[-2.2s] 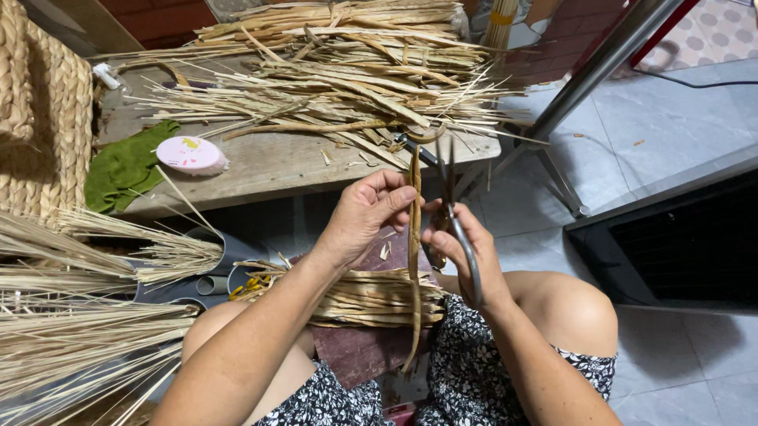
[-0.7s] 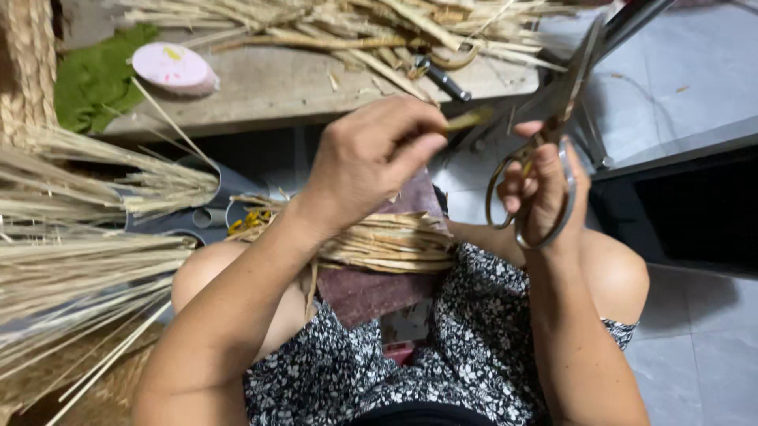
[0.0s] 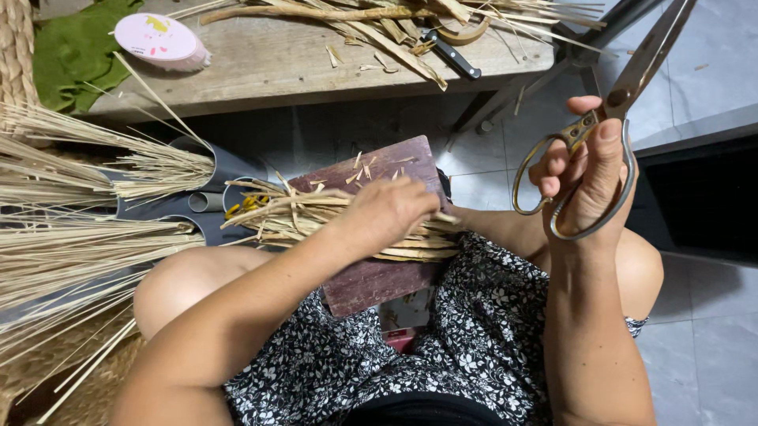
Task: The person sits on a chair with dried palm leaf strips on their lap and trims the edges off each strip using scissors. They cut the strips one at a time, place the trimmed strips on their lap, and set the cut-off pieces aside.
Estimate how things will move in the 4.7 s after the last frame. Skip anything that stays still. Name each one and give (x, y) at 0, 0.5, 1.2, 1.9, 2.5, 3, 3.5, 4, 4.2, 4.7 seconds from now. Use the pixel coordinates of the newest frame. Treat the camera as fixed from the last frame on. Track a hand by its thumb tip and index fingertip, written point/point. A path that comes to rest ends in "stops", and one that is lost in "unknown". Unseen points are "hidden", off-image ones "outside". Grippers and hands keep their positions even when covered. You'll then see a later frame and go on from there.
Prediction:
large metal scissors: (609, 116) (616, 116) (588, 103) (564, 120) (565, 119) (480, 160) (464, 161) (465, 159) (478, 160) (483, 156)
tan dried leaf strip: (317, 14) (317, 14) outside (395, 82) (476, 226) (453, 205) (448, 208) (448, 210) (447, 209) (444, 222)
left hand: (431, 218)/(433, 205) (389, 269)/(404, 197) (384, 22)/(388, 7) (407, 56)/(410, 42) (471, 202)/(467, 197) (440, 137)/(441, 141) (435, 135)/(437, 139) (441, 138)/(440, 148) (440, 134)/(438, 144) (440, 142)/(450, 144)
right hand: (619, 124)/(576, 112) (626, 125)/(584, 110) (578, 113)/(552, 103) (545, 128)/(533, 113) (507, 153)/(532, 108) (448, 198)/(468, 142) (433, 200)/(457, 144) (438, 192)/(450, 157) (439, 193)/(455, 154) (453, 194)/(449, 157)

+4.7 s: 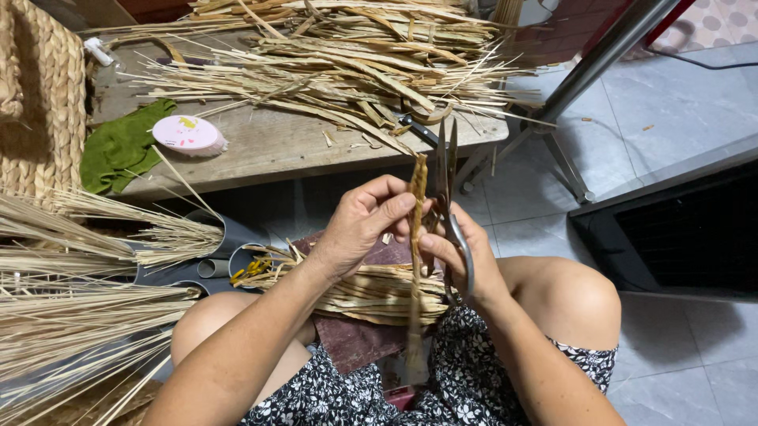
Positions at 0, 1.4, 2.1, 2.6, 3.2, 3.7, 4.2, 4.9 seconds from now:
large metal scissors: (445, 207) (492, 190) (541, 177) (517, 174) (491, 203) (446, 211) (446, 213) (461, 209)
tan dried leaf strip: (416, 258) (372, 241) (378, 306) stops
golden dried leaf strip: (352, 120) (352, 120) (352, 120) (373, 118) (431, 199) (446, 241) (458, 243) (453, 255)
left hand: (409, 198)/(418, 199) (388, 177)/(386, 173) (415, 259)/(413, 247) (406, 144)/(409, 139) (422, 162)/(418, 162) (415, 176)/(416, 176) (421, 178)/(422, 177) (420, 181)/(420, 184)
right hand: (424, 238)/(420, 210) (482, 199)/(469, 191) (543, 186)/(519, 179) (510, 180)/(493, 172) (462, 216)/(473, 184) (417, 241)/(443, 194) (416, 242)/(442, 198) (431, 232)/(439, 206)

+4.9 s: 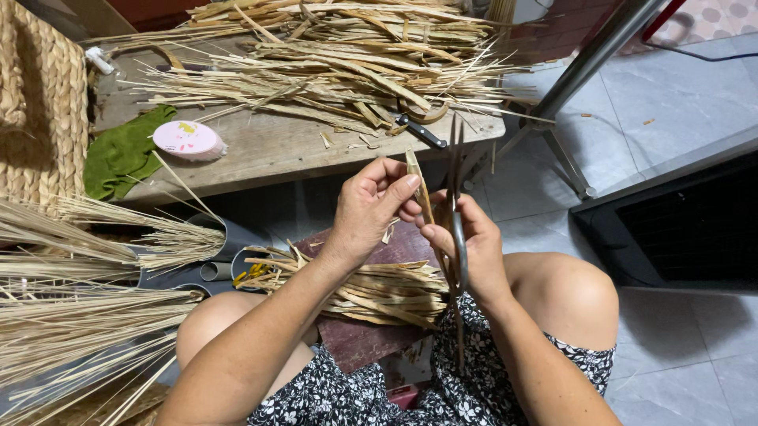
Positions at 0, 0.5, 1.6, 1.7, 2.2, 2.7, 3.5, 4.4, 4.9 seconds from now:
large metal scissors: (455, 206) (461, 199) (437, 213) (437, 213) (439, 214) (520, 186) (508, 179) (488, 192) (443, 209)
golden dried leaf strip: (442, 251) (428, 270) (411, 253) (411, 254) (408, 260) (325, 232) (370, 304) stops
long tan dried leaf strip: hidden hidden hidden hidden hidden hidden (326, 110) (376, 112) (416, 219)
left hand: (412, 179)/(413, 182) (420, 185)/(430, 188) (412, 188)/(415, 181) (414, 188)/(416, 182) (412, 188)/(414, 184) (413, 236)/(411, 228) (356, 106)/(360, 95) (399, 99)/(395, 92) (415, 175)/(411, 175)
right hand: (426, 230)/(433, 203) (439, 235)/(434, 205) (422, 238)/(421, 222) (423, 238)/(421, 221) (424, 238)/(421, 227) (516, 191)/(497, 183) (500, 186)/(483, 181) (469, 205)/(466, 185) (416, 240)/(431, 194)

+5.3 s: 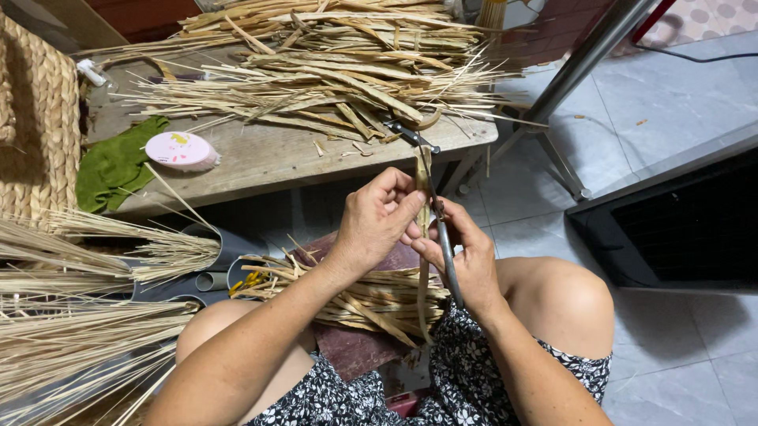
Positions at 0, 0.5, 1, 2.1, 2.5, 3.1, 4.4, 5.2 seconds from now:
large metal scissors: (438, 218) (441, 216) (444, 210) (433, 223) (435, 224) (517, 192) (496, 187) (432, 220)
long tan dried leaf strip: (423, 246) (421, 247) (430, 268) (415, 277) (410, 276) (352, 270) hidden hidden
wide dried leaf strip: hidden hidden hidden hidden hidden hidden (353, 102) (394, 229)
left hand: (421, 195)/(419, 194) (417, 196)/(413, 197) (406, 192)/(427, 189) (413, 200)/(413, 193) (415, 201)/(416, 194) (411, 260)/(414, 255) (400, 103)/(404, 95) (390, 182)/(386, 181)
right hand: (413, 244)/(432, 201) (420, 238)/(425, 217) (427, 244)/(420, 223) (417, 244)/(416, 226) (419, 243)/(417, 225) (514, 199)/(494, 188) (491, 195)/(472, 187) (410, 260)/(424, 206)

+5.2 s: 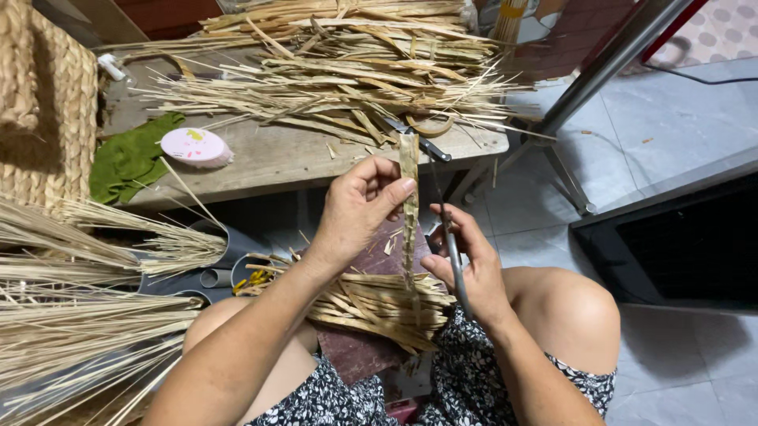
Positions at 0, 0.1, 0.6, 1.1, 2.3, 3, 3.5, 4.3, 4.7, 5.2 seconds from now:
large metal scissors: (447, 225) (443, 226) (443, 228) (446, 230) (444, 231) (445, 230) (506, 205) (546, 202) (576, 200) (560, 200)
golden dried leaf strip: (377, 308) (377, 308) (377, 308) (377, 308) (377, 308) (377, 308) (377, 308) (355, 332) (363, 345) (386, 318)
wide dried leaf strip: (410, 231) (413, 236) (426, 248) (428, 252) (427, 270) (430, 278) (337, 204) (350, 258) stops
left hand: (409, 184)/(404, 184) (413, 193)/(409, 192) (425, 202)/(423, 200) (429, 205)/(426, 206) (420, 200)/(421, 199) (427, 206)/(427, 206) (385, 177)/(385, 169) (390, 356)/(409, 341) (374, 358)/(379, 351) (388, 323)/(395, 311)
right hand: (423, 263)/(438, 211) (420, 260)/(436, 208) (417, 259)/(438, 210) (422, 253)/(433, 219) (424, 254)/(429, 221) (427, 250)/(428, 230) (505, 213)/(487, 201) (563, 218)/(530, 205) (597, 216)/(557, 207) (575, 211)/(541, 199)

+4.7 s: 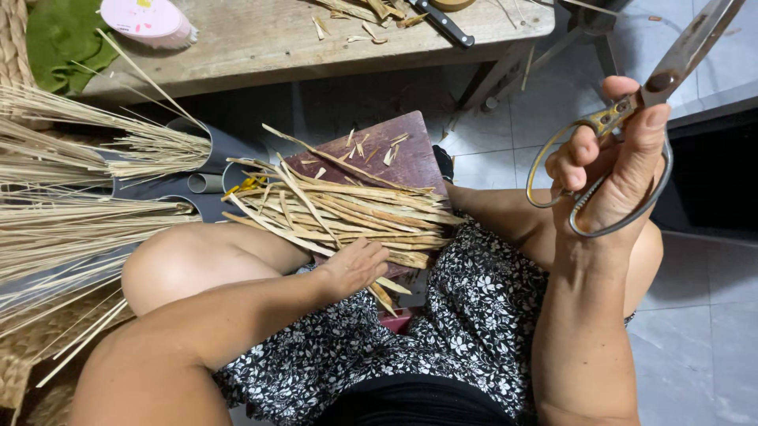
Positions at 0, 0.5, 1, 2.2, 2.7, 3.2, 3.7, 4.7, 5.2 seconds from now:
large metal scissors: (643, 99) (620, 98) (608, 96) (544, 77) (508, 107) (470, 129) (459, 131) (445, 148) (461, 126)
golden dried leaf strip: (355, 260) (373, 239) hidden hidden hidden hidden hidden hidden hidden
long pale dried leaf strip: hidden hidden hidden outside (382, 151) (404, 189) (417, 189) (422, 213) (428, 216)
left hand: (367, 274)/(372, 267) (379, 242)/(388, 230) (393, 211)/(393, 167) outside (396, 97)/(409, 86) (414, 145)/(421, 144) (427, 152)/(431, 143) (417, 119)/(420, 120) (409, 113)/(435, 111)
right hand: (671, 123)/(612, 110) (642, 115)/(591, 96) (625, 108)/(580, 91) (528, 90)/(514, 79) (484, 132)/(483, 95) (436, 152)/(447, 118) (431, 157)/(442, 126) (417, 172)/(427, 137) (424, 174)/(428, 128)

